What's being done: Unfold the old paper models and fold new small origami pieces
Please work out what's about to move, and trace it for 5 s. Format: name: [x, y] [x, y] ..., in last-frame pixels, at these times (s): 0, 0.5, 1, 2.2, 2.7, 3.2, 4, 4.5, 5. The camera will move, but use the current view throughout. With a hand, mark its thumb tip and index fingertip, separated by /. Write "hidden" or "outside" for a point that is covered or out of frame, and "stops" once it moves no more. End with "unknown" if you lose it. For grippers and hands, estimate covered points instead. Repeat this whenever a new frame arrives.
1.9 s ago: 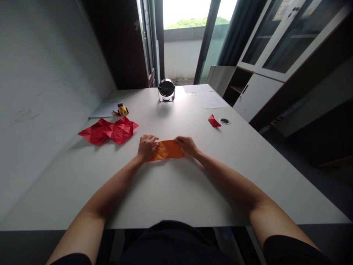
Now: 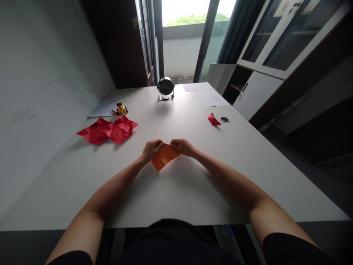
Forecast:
orange origami paper: [164, 156] [163, 148] [162, 158] [169, 147] [172, 151] [173, 146] [171, 144] [169, 144] [166, 144]
left hand: [165, 143]/[164, 147] [158, 138]/[158, 142] [165, 144]/[162, 149] [166, 145]/[168, 149] [167, 148]/[163, 152] [162, 141]/[159, 147] [152, 133]/[152, 139] [165, 142]/[171, 140] [166, 142]/[166, 142]
right hand: [171, 146]/[172, 149] [178, 136]/[181, 142] [167, 150]/[171, 152] [172, 140]/[175, 145] [170, 145]/[175, 148] [175, 137]/[177, 142] [177, 133]/[179, 142] [177, 134]/[177, 142] [167, 145]/[168, 146]

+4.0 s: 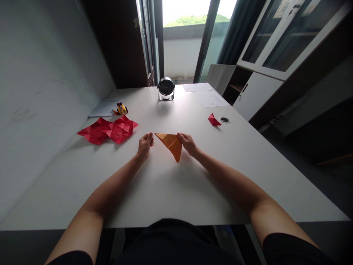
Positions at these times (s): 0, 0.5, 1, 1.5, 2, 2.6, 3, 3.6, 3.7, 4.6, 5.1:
orange origami paper: [172, 144] [170, 144] [167, 144] [161, 138] [158, 138] [164, 142] [166, 144] [167, 144] stops
left hand: [152, 132]/[153, 139] [166, 142]/[171, 140] [166, 142]/[166, 142] [161, 139]/[161, 142] [158, 137]/[157, 138] [165, 141]/[164, 140] [164, 140]/[164, 143] [166, 141]/[167, 144] [166, 141]/[167, 144] [167, 143]/[169, 145] [167, 144]/[169, 147]
right hand: [178, 133]/[180, 142] [177, 134]/[178, 142] [168, 145]/[168, 146] [167, 148]/[166, 147] [166, 150]/[165, 139] [167, 148]/[164, 143] [167, 147]/[165, 141] [167, 145]/[166, 139] [167, 144]/[166, 139] [169, 143]/[168, 144] [172, 144]/[170, 145]

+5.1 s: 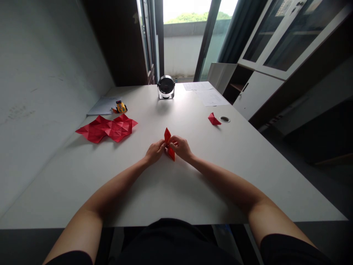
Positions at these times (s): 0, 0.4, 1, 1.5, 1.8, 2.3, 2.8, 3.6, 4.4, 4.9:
orange origami paper: [169, 144] [168, 144] [167, 144] [168, 144] [166, 143] [167, 139] [164, 150] [165, 153] [163, 140] [163, 139]
left hand: [166, 143]/[169, 146] [166, 143]/[166, 143] [161, 141]/[163, 135] [160, 142]/[163, 135] [159, 141]/[163, 136] [157, 139]/[161, 139] [162, 139]/[162, 143] [162, 140]/[160, 147] [154, 134]/[154, 137] [152, 133]/[152, 135]
right hand: [171, 143]/[169, 144] [171, 144]/[170, 145] [172, 141]/[173, 139] [174, 142]/[172, 139] [174, 139]/[171, 136] [175, 136]/[174, 140] [169, 144]/[172, 147] [168, 145]/[170, 149] [167, 144]/[168, 142] [169, 144]/[169, 140]

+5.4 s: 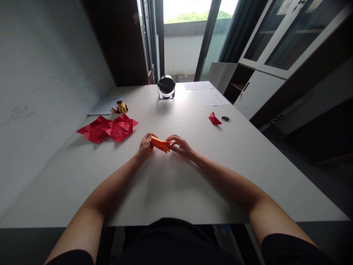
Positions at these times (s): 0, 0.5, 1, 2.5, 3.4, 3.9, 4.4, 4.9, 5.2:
orange origami paper: [161, 144] [160, 147] [165, 145] [170, 148] [171, 151] [166, 147] stops
left hand: [153, 133]/[153, 136] [154, 133]/[156, 138] [162, 141]/[164, 135] [167, 145]/[167, 149] [169, 150]/[169, 151] [164, 141]/[165, 142] [164, 140]/[163, 142] stops
right hand: [169, 147]/[167, 143] [168, 147]/[165, 145] [169, 144]/[167, 143] [172, 139]/[174, 144] [172, 139]/[174, 145] [169, 143]/[170, 144] [167, 146]/[165, 146] [170, 141]/[169, 145] [174, 137]/[176, 144]

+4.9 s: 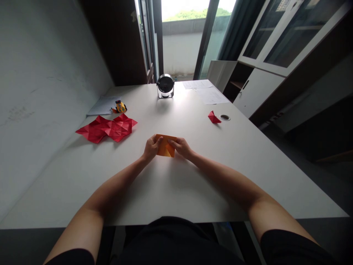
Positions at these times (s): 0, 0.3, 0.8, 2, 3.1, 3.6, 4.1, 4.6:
orange origami paper: [167, 146] [166, 145] [159, 138] [168, 138] [167, 140] [168, 138] [168, 137] [165, 147]
left hand: [163, 137]/[162, 141] [163, 137]/[163, 140] [149, 132]/[153, 137] [161, 139]/[161, 138] [165, 140]/[166, 136] [163, 139]/[166, 139] [161, 137]/[166, 139] [166, 142]/[165, 145]
right hand: [169, 140]/[168, 145] [173, 136]/[175, 143] [165, 147]/[164, 140] [175, 136]/[174, 136] [171, 139]/[172, 133] [173, 136]/[173, 140] [174, 135]/[174, 139] [167, 144]/[169, 146]

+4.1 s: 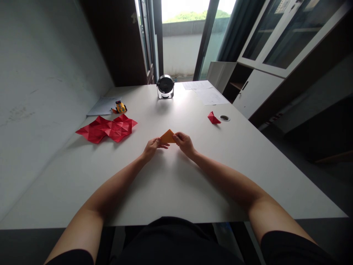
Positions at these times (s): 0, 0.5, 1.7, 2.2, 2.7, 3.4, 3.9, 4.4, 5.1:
orange origami paper: [168, 138] [165, 147] [164, 142] [166, 143] [166, 145] [167, 145] stops
left hand: [161, 137]/[166, 140] [166, 142]/[165, 146] unknown
right hand: [174, 135]/[174, 139] [167, 144]/[169, 147] [167, 143]/[169, 147] [171, 138]/[172, 147] [174, 135]/[177, 144] [173, 136]/[175, 145] [173, 136]/[175, 143] [170, 139]/[173, 147] [170, 139]/[173, 145]

